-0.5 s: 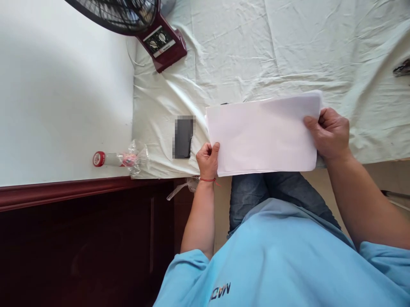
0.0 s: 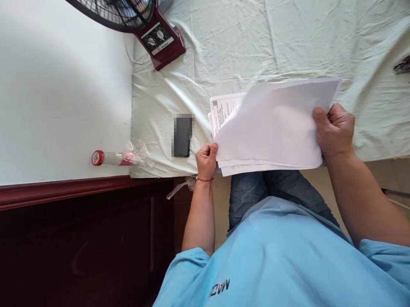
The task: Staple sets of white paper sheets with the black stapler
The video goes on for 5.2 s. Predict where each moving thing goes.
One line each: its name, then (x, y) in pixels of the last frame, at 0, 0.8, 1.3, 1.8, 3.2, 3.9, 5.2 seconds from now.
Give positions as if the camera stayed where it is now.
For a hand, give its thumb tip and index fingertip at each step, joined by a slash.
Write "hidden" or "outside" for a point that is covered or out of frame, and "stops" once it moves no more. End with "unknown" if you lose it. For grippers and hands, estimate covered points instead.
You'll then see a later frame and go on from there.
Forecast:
stack of white paper sheets: (272, 128) (272, 122) (274, 119) (274, 115) (266, 133) (272, 118) (271, 147)
left hand: (216, 143)/(214, 155) (222, 145)/(216, 157) (222, 146)/(218, 156) (225, 149)/(223, 148) (213, 139)/(221, 141) (207, 142)/(207, 137) (225, 140)/(221, 155)
right hand: (314, 110)/(315, 119) (318, 107)/(313, 112) (319, 106)/(314, 112) (320, 105)/(314, 105) (306, 117)/(304, 116) (302, 123)/(306, 106) (301, 121)/(302, 128)

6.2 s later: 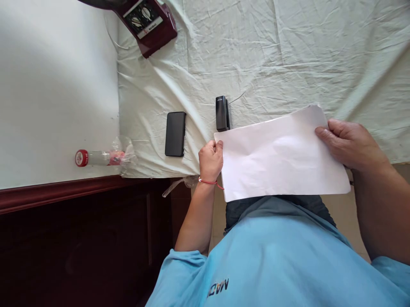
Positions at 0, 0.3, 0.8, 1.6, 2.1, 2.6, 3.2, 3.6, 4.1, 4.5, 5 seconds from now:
stack of white paper sheets: (279, 157) (283, 156) (283, 151) (285, 157) (287, 156) (292, 158) (266, 127) (271, 124) (271, 118) (273, 111) (276, 109)
black stapler: (222, 113) (222, 113) (222, 113) (221, 115) (224, 110) (220, 94) stops
left hand: (221, 140)/(219, 153) (222, 138)/(220, 152) (217, 136)/(218, 134) (216, 139)/(214, 125) (229, 112)/(222, 130) (214, 128)/(214, 132) (219, 145)/(213, 153) (217, 148)/(211, 151) (222, 149)/(216, 153) stops
right hand: (317, 132)/(326, 142) (320, 132)/(329, 142) (322, 130)/(331, 140) (326, 134)/(335, 144) (327, 135)/(338, 145) (327, 133)/(322, 138) (307, 106)/(319, 120) (311, 105)/(316, 112) (322, 97)/(318, 107) (327, 95)/(320, 106) (330, 92)/(318, 100)

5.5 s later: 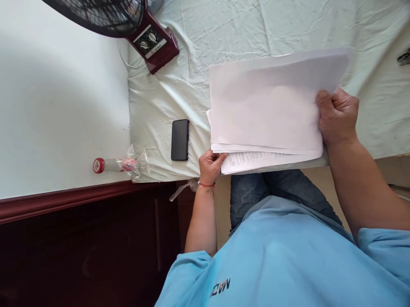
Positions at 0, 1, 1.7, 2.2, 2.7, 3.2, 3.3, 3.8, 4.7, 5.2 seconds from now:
stack of white paper sheets: (270, 109) (264, 120) (262, 91) (260, 106) (270, 113) (266, 126) (265, 128) (271, 145) (286, 136) (288, 137)
left hand: (227, 153)/(225, 152) (209, 145)/(215, 146) (200, 145)/(204, 144) (212, 145)/(202, 132) (214, 141)/(213, 138) (216, 143)/(220, 154) (217, 145)/(218, 158) (215, 137)/(221, 136) (220, 128)/(221, 134) (223, 125)/(225, 118)
right hand: (319, 91)/(309, 94) (305, 106)/(302, 106) (305, 111)/(306, 107) (292, 125)/(297, 126) (295, 118)/(297, 105) (294, 121)/(294, 126) (299, 117)/(297, 122) (300, 129)/(301, 138) (320, 112)/(320, 119) (320, 111)/(321, 118)

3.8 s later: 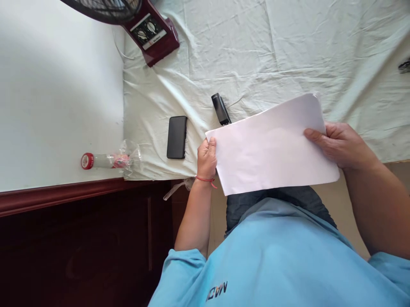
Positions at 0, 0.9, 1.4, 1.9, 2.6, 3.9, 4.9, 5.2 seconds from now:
stack of white paper sheets: (272, 147) (288, 138) (289, 140) (288, 142) (268, 127) (273, 116) (274, 110) (276, 108)
black stapler: (221, 109) (221, 109) (220, 108) (220, 108) (218, 98) stops
left hand: (214, 136)/(221, 135) (219, 127)/(221, 133) (224, 124)/(225, 117) (229, 133)/(225, 116) (217, 146)/(213, 156) (225, 153)/(220, 159) (230, 157)/(227, 150) (226, 152)/(225, 152)
right hand: (303, 131)/(302, 141) (322, 116)/(322, 122) (322, 115)/(323, 122) (320, 116)/(319, 119) (303, 112)/(315, 123) (317, 102)/(312, 104) (320, 99)/(316, 103) (323, 97)/(318, 98)

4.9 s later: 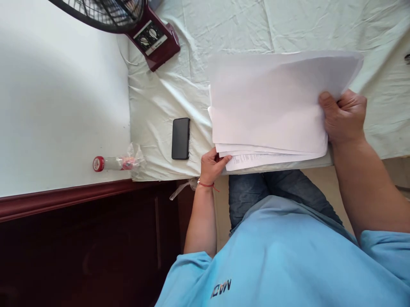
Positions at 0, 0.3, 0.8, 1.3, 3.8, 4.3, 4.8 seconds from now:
stack of white paper sheets: (274, 108) (275, 106) (278, 99) (272, 105) hidden (268, 108) (282, 136)
left hand: (232, 156)/(229, 149) (228, 152)/(227, 151) (226, 152)/(225, 155) (220, 149)/(222, 154) unknown
right hand: (319, 95)/(316, 99) (323, 93)/(318, 95) (326, 91)/(323, 99) (321, 95)/(318, 94) unknown

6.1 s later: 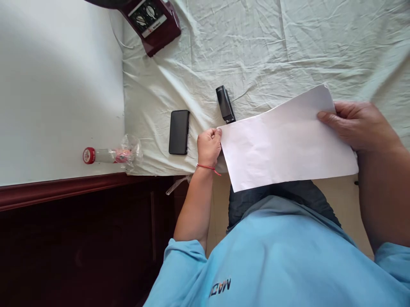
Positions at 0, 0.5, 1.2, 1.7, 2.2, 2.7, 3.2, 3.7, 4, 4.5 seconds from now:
stack of white paper sheets: (287, 143) (295, 135) (296, 135) (292, 132) (272, 124) (275, 116) (273, 110) (274, 110) (275, 110) (277, 107)
left hand: (223, 125)/(222, 137) (222, 121)/(224, 124) (221, 128)/(230, 112) (194, 139)/(210, 132) (205, 145)/(214, 134) (228, 148)/(224, 144) (220, 139)/(213, 153) (220, 141)/(214, 152) (221, 145)/(215, 152) (223, 145)/(217, 149)
right hand: (316, 117)/(312, 120) (326, 110)/(321, 112) (325, 110)/(321, 109) (326, 104)/(320, 102) (311, 102)/(310, 110) (320, 95)/(317, 94) (311, 104)/(317, 90) (317, 96)/(319, 87) (318, 96)/(317, 89) (321, 93)/(321, 86)

